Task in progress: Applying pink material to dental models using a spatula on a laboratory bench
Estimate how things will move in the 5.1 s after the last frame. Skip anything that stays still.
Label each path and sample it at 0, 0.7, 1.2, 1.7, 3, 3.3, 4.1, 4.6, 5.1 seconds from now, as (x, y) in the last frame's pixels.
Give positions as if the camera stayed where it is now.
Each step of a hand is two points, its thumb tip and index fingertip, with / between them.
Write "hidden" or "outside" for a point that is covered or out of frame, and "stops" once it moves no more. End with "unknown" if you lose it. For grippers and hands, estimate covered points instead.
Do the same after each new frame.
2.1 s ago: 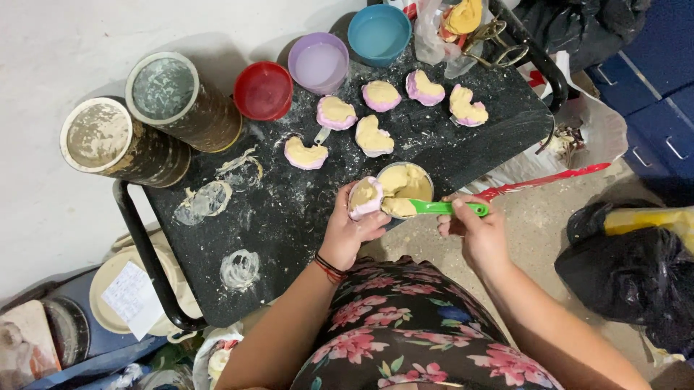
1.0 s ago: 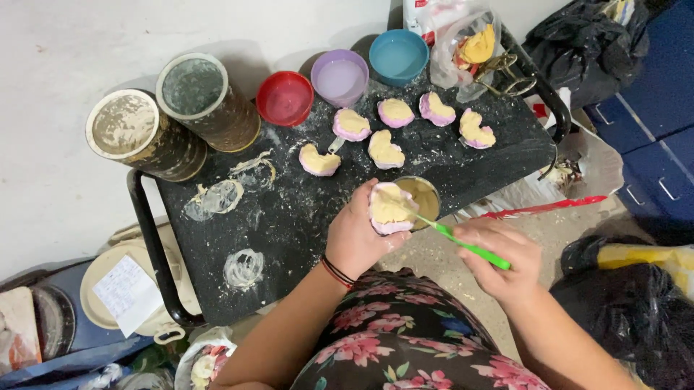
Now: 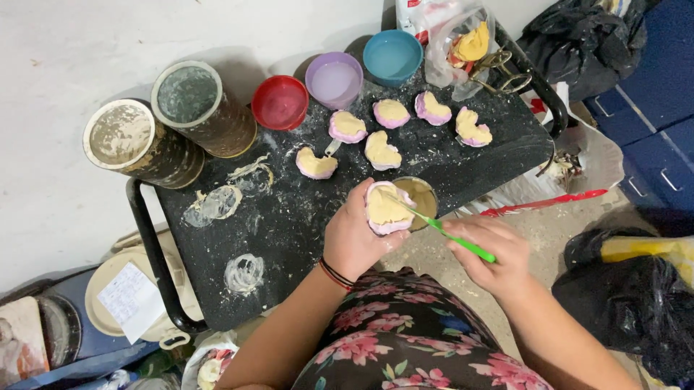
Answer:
green spatula: (440, 227) (452, 234) (430, 220) (455, 209) (444, 236) (452, 234) (460, 203) (441, 205) (441, 205)
pink dental impression with plaster: (388, 208) (383, 205) (365, 202) (366, 204) (382, 206) (385, 207) (379, 206) (460, 136) (464, 125)
left hand: (407, 235)/(369, 181) (401, 231)/(360, 178) (386, 218)/(353, 187) (386, 224)/(345, 180) (397, 230)/(357, 179) (400, 228)/(359, 179) (385, 226)/(352, 175) (431, 169)/(415, 124) (426, 165)/(410, 120)
right hand: (445, 242)/(443, 232) (461, 248)/(459, 242) (429, 229)/(432, 221) (478, 211)/(470, 206) (452, 252)/(448, 244) (463, 253)/(463, 243) (470, 209)/(471, 202) (485, 220)/(495, 202) (513, 226)/(516, 212)

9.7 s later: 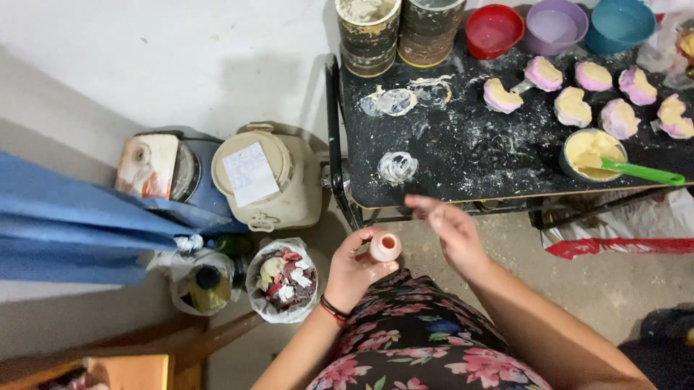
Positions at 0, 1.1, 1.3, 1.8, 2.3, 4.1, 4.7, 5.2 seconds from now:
green spatula: (633, 170) (633, 170) (633, 170) (633, 170) (633, 170) (633, 170) (633, 170) (612, 166)
metal plaster mixing bowl: (593, 156) (593, 156) (593, 156) (593, 156) (593, 156) (593, 156) (586, 171) (555, 187)
small translucent bottle: (384, 247) (368, 249) (384, 254) (352, 330) outside hidden hidden hidden
left hand: (403, 268)/(382, 234) (383, 268)/(370, 232) (396, 273)/(383, 237) (374, 340)/(342, 322) outside (295, 309)/(293, 288) (567, 166)/(540, 167) (538, 171)/(541, 156)
right hand: (429, 217)/(428, 230) (376, 201)/(398, 178) (376, 194)/(388, 175) (348, 234)/(341, 239) (286, 283)/(275, 283) (579, 242)/(580, 235) (628, 173)/(618, 163) (616, 163)/(603, 146)

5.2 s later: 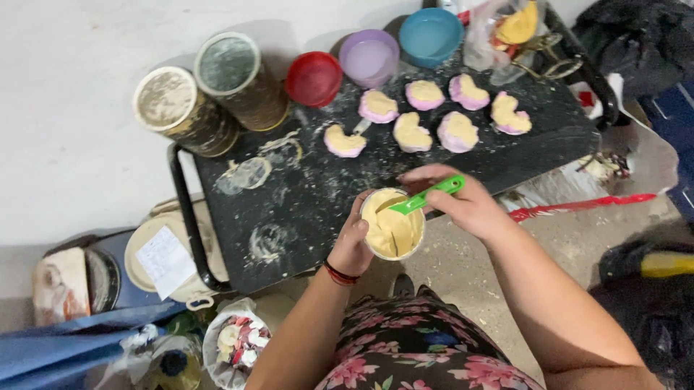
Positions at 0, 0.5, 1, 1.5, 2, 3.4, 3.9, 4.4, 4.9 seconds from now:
green spatula: (423, 197) (256, 275) (161, 284) (213, 290) (253, 256) (235, 276) (283, 230) (273, 231) (276, 236)
metal plaster mixing bowl: (391, 223) (272, 258) (189, 299) (158, 284) (212, 261) (168, 267) (172, 303) (181, 303) (182, 303)
left hand: (363, 219)/(377, 190) (233, 242)/(274, 218) (171, 293)/(196, 249) (143, 275)/(155, 246) (183, 247)/(208, 223) (141, 279)/(155, 243) (137, 312)/(162, 277) (156, 305)/(175, 272) (160, 301)/(181, 266)
right hand: (422, 195)/(413, 177) (277, 270)/(272, 267) (175, 272)/(171, 271) (220, 304)/(227, 293) (262, 267)/(250, 257) (238, 281)/(249, 277) (290, 233)/(304, 228) (296, 237)/(287, 229) (297, 236)/(284, 231)

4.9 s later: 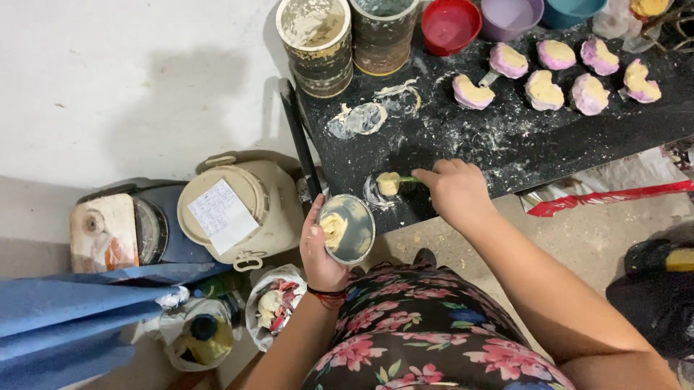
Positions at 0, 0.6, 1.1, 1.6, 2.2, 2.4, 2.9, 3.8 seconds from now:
green spatula: (410, 180) (418, 180) (469, 214) (569, 221) (606, 125) (570, 121) (553, 125) (553, 125)
metal plaster mixing bowl: (346, 229) (349, 224) (410, 195) (511, 188) (553, 139) (549, 136) (558, 136) (558, 136)
metal dental articulator: (672, 32) (672, 32) (672, 32) (672, 32) (672, 32) (672, 32) (672, 32) (551, 162)
left hand: (314, 227)/(321, 198) (314, 218)/(328, 193) (380, 173)/(398, 165) (492, 169)/(495, 154) (537, 151)/(504, 132) (541, 152)/(498, 136) (517, 155)/(485, 146) (584, 174)/(571, 138)
right hand: (434, 180)/(418, 175) (444, 184)/(432, 176) (498, 223)/(482, 216) (585, 223)/(597, 246) (614, 132)/(598, 142) (580, 129)/(575, 124) outside (590, 183)/(593, 177)

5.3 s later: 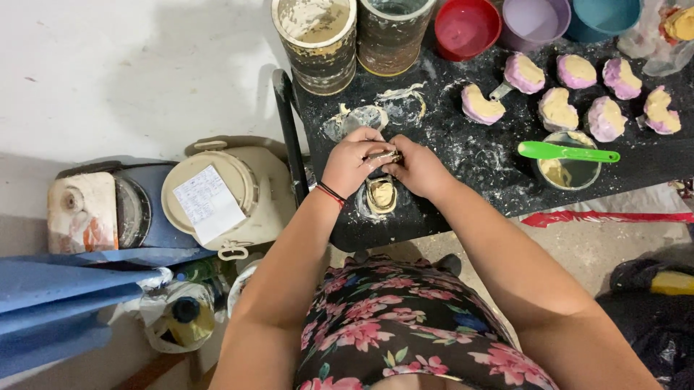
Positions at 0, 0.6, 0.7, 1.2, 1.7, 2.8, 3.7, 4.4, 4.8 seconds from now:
yellow dental cast: (682, 24) (682, 24) (682, 24) (682, 24) outside outside outside outside outside
red wax bite rim: hidden hidden hidden (649, 40) (649, 40) outside outside outside outside
left hand: (389, 156)/(389, 147) (375, 181)/(359, 140) (362, 186)/(341, 154) (560, 159)/(550, 130) (687, 95)/outside outside outside outside (682, 32)/(659, 12)
right hand: (386, 168)/(390, 150) (478, 146)/(490, 108) (573, 110)/(593, 78) (676, 56)/outside outside outside outside outside outside

